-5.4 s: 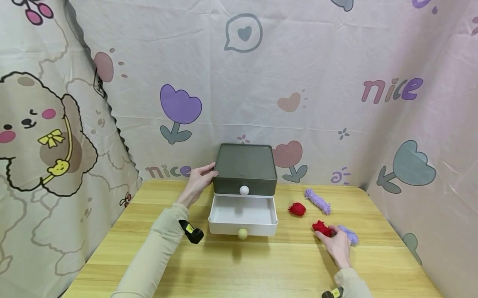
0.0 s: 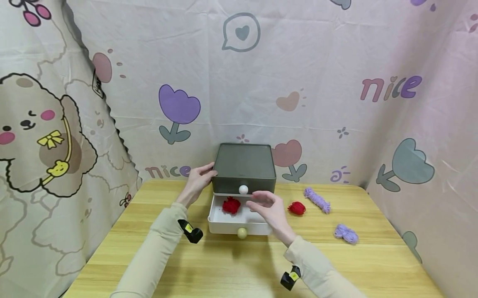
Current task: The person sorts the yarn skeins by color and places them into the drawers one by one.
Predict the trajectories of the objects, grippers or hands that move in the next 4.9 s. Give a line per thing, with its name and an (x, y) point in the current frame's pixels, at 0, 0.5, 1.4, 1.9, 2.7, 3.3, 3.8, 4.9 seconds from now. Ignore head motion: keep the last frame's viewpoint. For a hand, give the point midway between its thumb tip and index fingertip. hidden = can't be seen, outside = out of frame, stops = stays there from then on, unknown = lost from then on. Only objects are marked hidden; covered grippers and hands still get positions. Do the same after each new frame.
right hand: (245, 202) (274, 197) (300, 202) (297, 205) (295, 209) (294, 209) (294, 210) (291, 202)

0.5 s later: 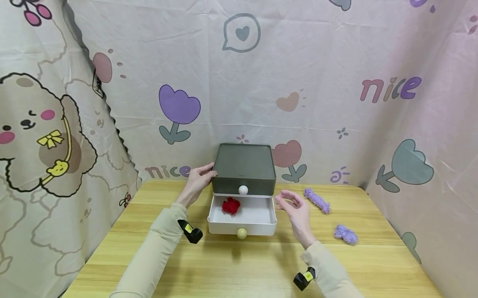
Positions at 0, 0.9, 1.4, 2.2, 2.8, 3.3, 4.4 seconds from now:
right hand: (274, 197) (299, 202) (296, 205) (295, 210) (294, 210) (293, 210) (290, 203)

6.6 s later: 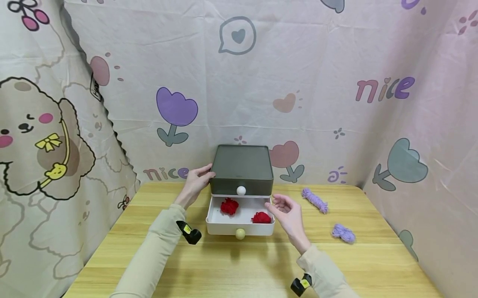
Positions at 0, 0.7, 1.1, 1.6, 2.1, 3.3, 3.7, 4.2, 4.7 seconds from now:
white drawer with yellow-green knob: (240, 223) (240, 223) (240, 223) (240, 223) (240, 223) (239, 223) (239, 223) (240, 218) (240, 212)
right hand: (265, 203) (254, 221) (248, 229) (243, 238) (238, 238) (234, 238) (234, 237) (234, 231) (235, 222)

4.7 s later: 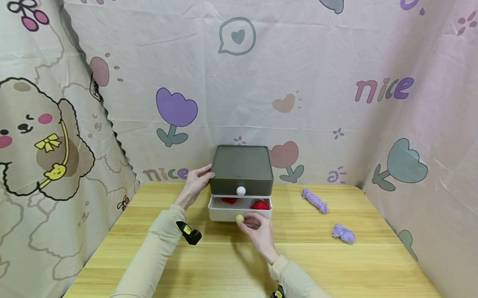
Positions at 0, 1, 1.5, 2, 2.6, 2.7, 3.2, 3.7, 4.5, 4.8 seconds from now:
white drawer with yellow-green knob: (240, 212) (241, 205) stops
right hand: (234, 223) (236, 212) (237, 210) (236, 210) (238, 221) stops

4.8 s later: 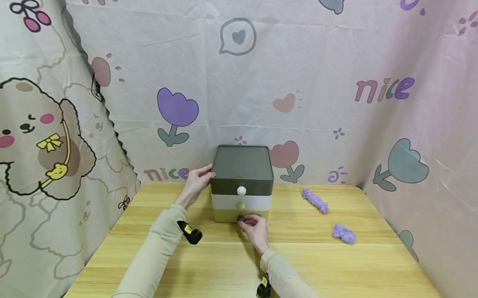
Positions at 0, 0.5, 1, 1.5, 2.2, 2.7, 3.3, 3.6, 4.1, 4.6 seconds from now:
olive green drawer with dark knob: (240, 216) (240, 219) (241, 223) (241, 228) (240, 234) stops
right hand: (236, 223) (235, 226) (236, 233) (236, 240) (235, 248) (236, 248) (240, 247) (248, 243) (280, 233) (329, 223)

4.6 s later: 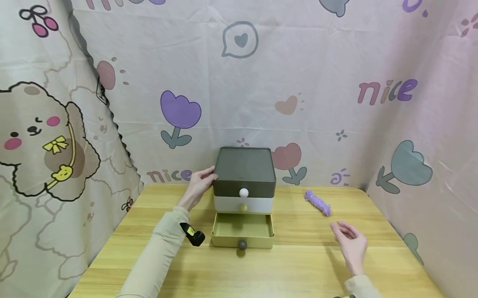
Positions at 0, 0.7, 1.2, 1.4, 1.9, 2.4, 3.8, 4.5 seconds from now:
short purple yarn skein: (347, 236) (346, 236) (346, 236) (346, 236) (346, 235) (339, 231) (288, 216) (257, 216)
right hand: (332, 225) (346, 233) (347, 237) (347, 238) (346, 238) (340, 233) (288, 218) (255, 219)

